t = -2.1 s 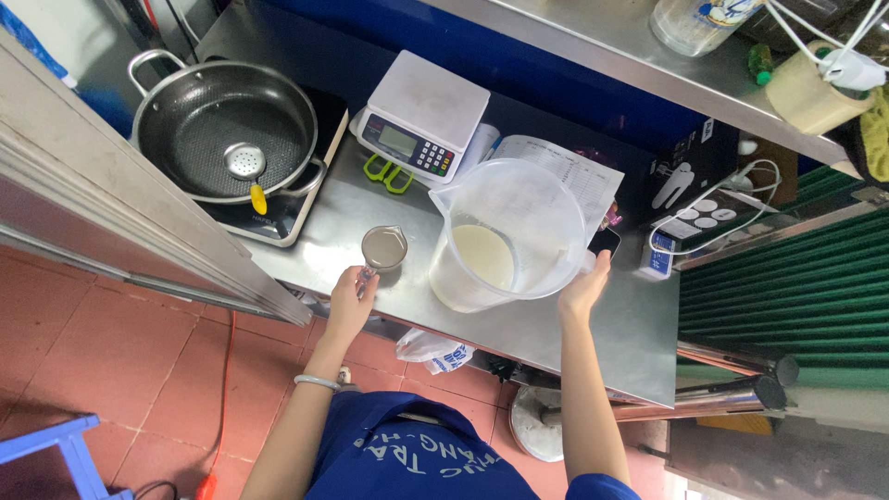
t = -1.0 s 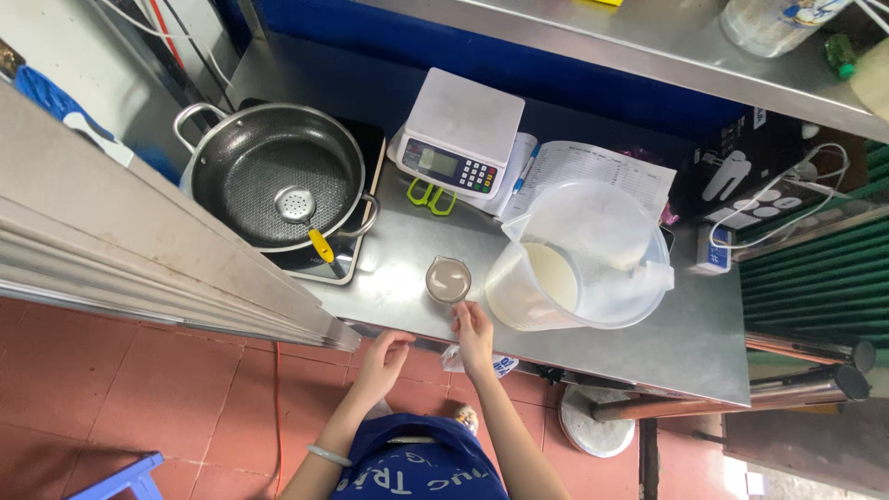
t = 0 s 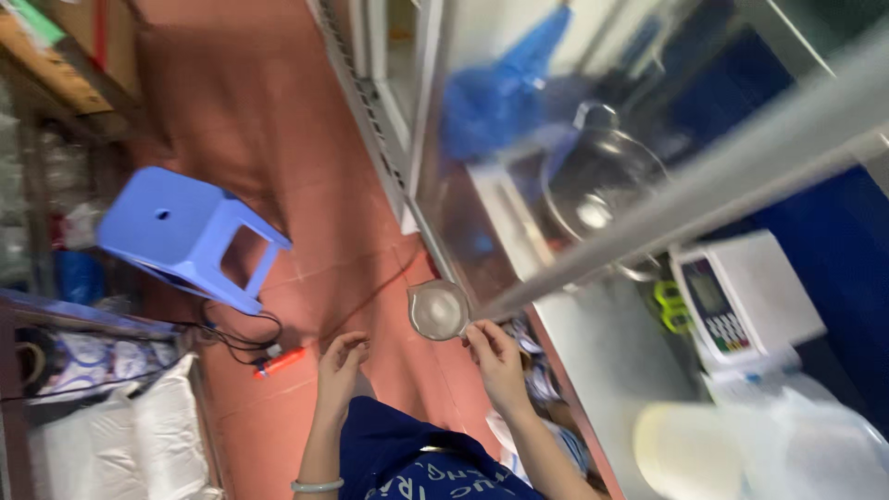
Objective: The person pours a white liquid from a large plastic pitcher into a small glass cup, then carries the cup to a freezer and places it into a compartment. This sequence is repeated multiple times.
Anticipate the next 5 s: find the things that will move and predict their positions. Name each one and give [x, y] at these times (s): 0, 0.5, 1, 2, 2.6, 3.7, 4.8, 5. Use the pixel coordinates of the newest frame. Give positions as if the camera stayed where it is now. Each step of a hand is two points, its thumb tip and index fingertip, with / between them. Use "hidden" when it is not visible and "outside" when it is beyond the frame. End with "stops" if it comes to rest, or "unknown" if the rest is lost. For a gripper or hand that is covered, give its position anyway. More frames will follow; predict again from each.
small clear measuring cup: [438, 310] [402, 151] [418, 35] outside outside outside stops
left hand: [362, 344]/[367, 335] [304, 239]/[312, 233] [318, 94]/[327, 94] [418, 23]/[423, 31] outside/[420, 1] outside/[394, 4] outside outside
right hand: [473, 328]/[465, 338] [430, 172]/[422, 180] [437, 58]/[429, 70] outside/[482, 1] outside outside outside outside

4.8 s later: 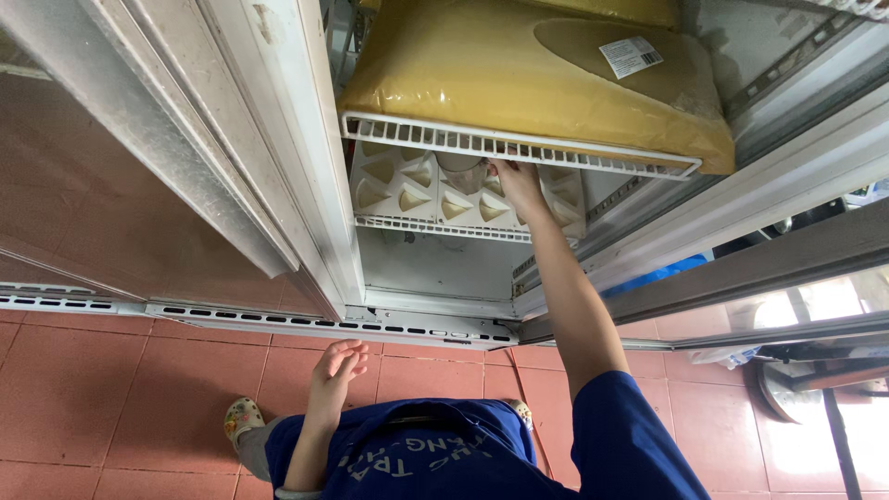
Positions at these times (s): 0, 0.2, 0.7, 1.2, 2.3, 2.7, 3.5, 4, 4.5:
small clear measuring cup: [463, 169] [461, 169] [462, 168] [462, 168] [422, 175] [418, 179] [419, 180] [421, 179] [415, 171]
right hand: [491, 153]/[490, 162] [490, 154]/[489, 162] [488, 151]/[488, 158] [488, 151]/[488, 159] [449, 157]/[447, 163] [438, 164]/[441, 174] [438, 164]/[439, 167] [439, 164]/[439, 163] [448, 153]/[445, 160]

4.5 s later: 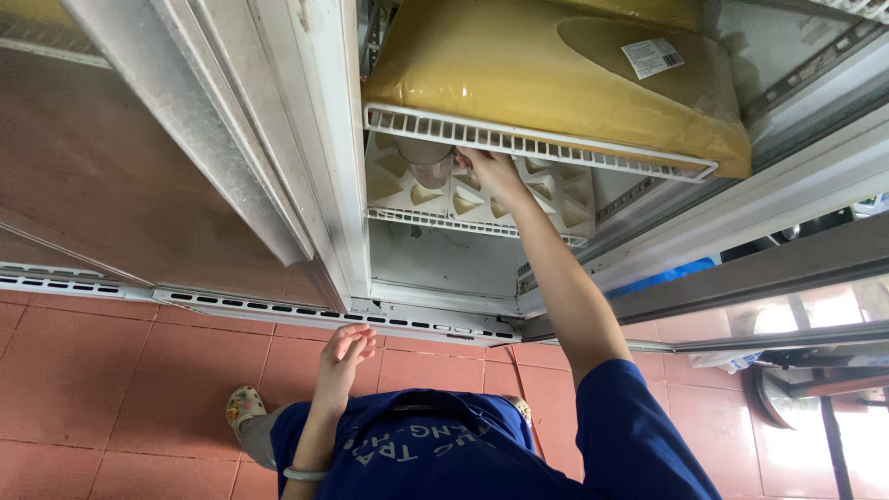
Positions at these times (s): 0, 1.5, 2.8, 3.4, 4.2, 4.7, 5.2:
small clear measuring cup: [426, 160] [473, 176] hidden hidden hidden hidden hidden
left hand: [361, 336]/[367, 326] [362, 336]/[369, 327] [354, 330]/[359, 319] [354, 321]/[358, 313] [354, 317]/[358, 307] stops
right hand: [461, 142]/[457, 150] [486, 160]/[491, 152] [545, 107]/[563, 88] [555, 99]/[574, 85] [562, 97]/[579, 86] [563, 94]/[579, 86] [575, 99]/[589, 92]

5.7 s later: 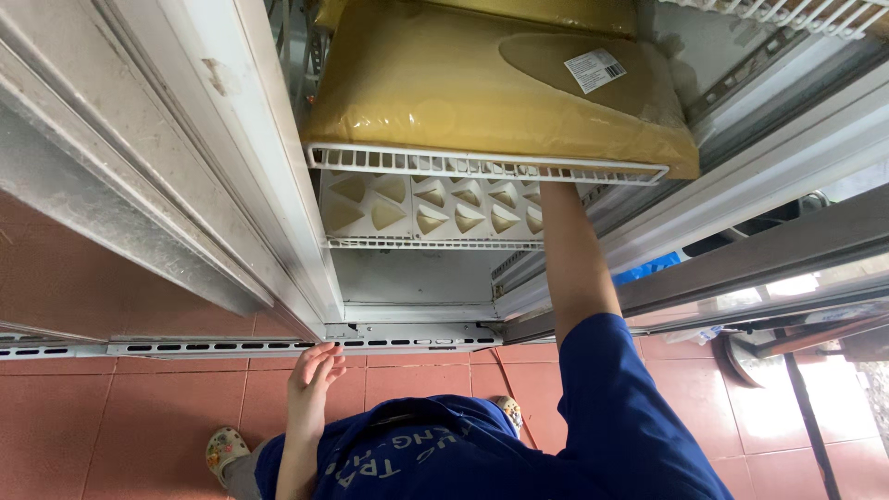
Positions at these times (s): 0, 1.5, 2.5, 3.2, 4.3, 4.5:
small clear measuring cup: hidden hidden hidden hidden [511, 217] [514, 302]
left hand: [328, 356]/[332, 343] [322, 359]/[326, 347] [324, 358]/[328, 346] [323, 358]/[326, 346] [358, 359]/[364, 354] [408, 366]/[413, 364]
right hand: [535, 107]/[547, 101] [525, 105]/[533, 104] [522, 103]/[528, 104] [520, 100]/[524, 103] [541, 192]/[533, 200] [563, 318]/[547, 327]

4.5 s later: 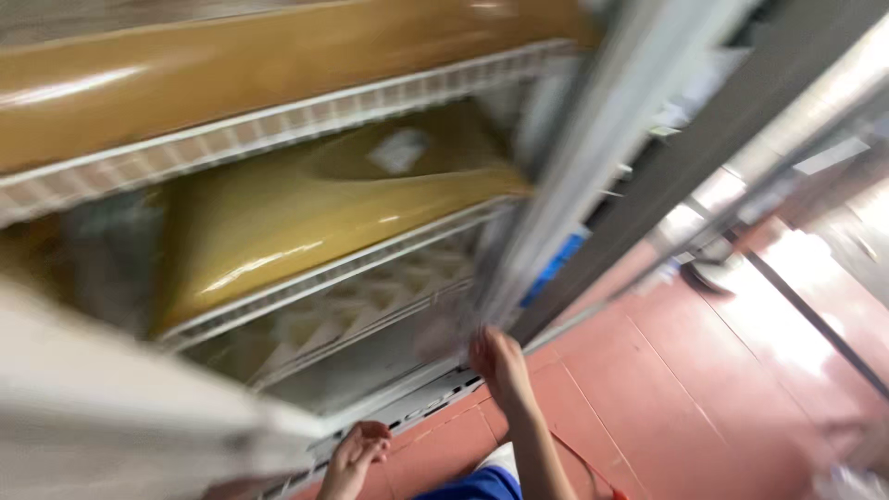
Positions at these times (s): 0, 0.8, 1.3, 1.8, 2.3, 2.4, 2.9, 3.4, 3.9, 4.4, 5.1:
small clear measuring cup: [442, 333] [846, 239] [724, 127] [622, 151] [636, 144] [641, 148] [674, 142] [680, 137] [678, 139] [675, 139] [667, 141]
large translucent plastic pitcher: hidden [887, 13] [887, 13] [722, 53] [768, 12] outside outside outside outside outside outside
left hand: [381, 436]/[386, 430] [833, 289]/[836, 280] [736, 157]/[739, 164] [646, 163]/[648, 173] [653, 162]/[660, 171] [655, 164]/[662, 174] [679, 158]/[689, 168] [687, 153]/[698, 162] [685, 156]/[697, 165] [684, 156]/[696, 164] [676, 159]/[689, 167]
right hand: [492, 326]/[481, 340] outside/[886, 272] [808, 144]/[806, 141] [746, 39]/[711, 61] [766, 33]/[756, 29] [779, 19]/[771, 12] outside outside outside outside outside

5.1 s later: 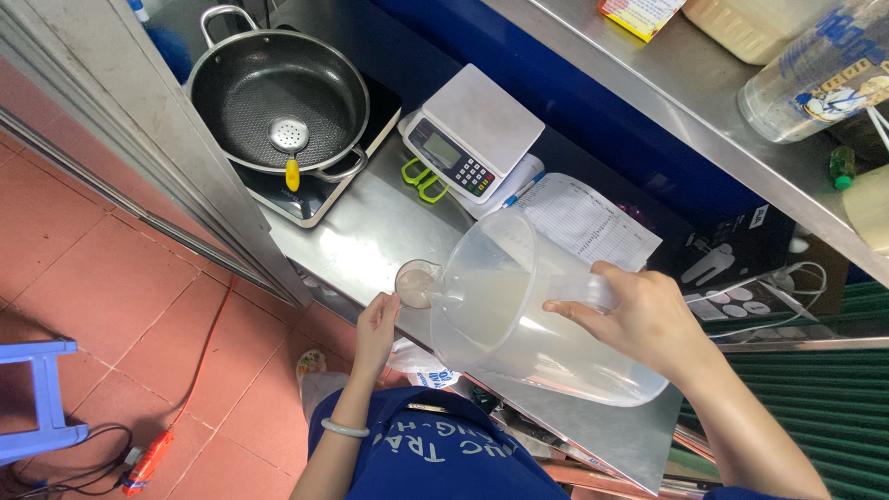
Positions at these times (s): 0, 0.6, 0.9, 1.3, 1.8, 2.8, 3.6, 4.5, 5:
small clear measuring cup: [418, 285] [418, 282] [417, 283] [414, 278] [426, 259] [398, 240] [375, 223] [197, 382] outside
large translucent plastic pitcher: [531, 308] [529, 311] [531, 317] [516, 311] [519, 296] [519, 280] [519, 280] [519, 280] hidden
left hand: [396, 298]/[396, 316] [395, 296]/[393, 317] [393, 296]/[393, 317] [389, 291]/[391, 314] [401, 272]/[404, 294] [374, 254]/[378, 269] [345, 266]/[352, 261] [152, 456]/[161, 444] outside
right hand: [552, 313]/[592, 287] [551, 314]/[592, 291] [558, 319]/[597, 304] [572, 325]/[594, 311] [599, 328]/[601, 332] [450, 371]/[451, 374] [380, 250]/[371, 251] [242, 387]/[240, 400] outside

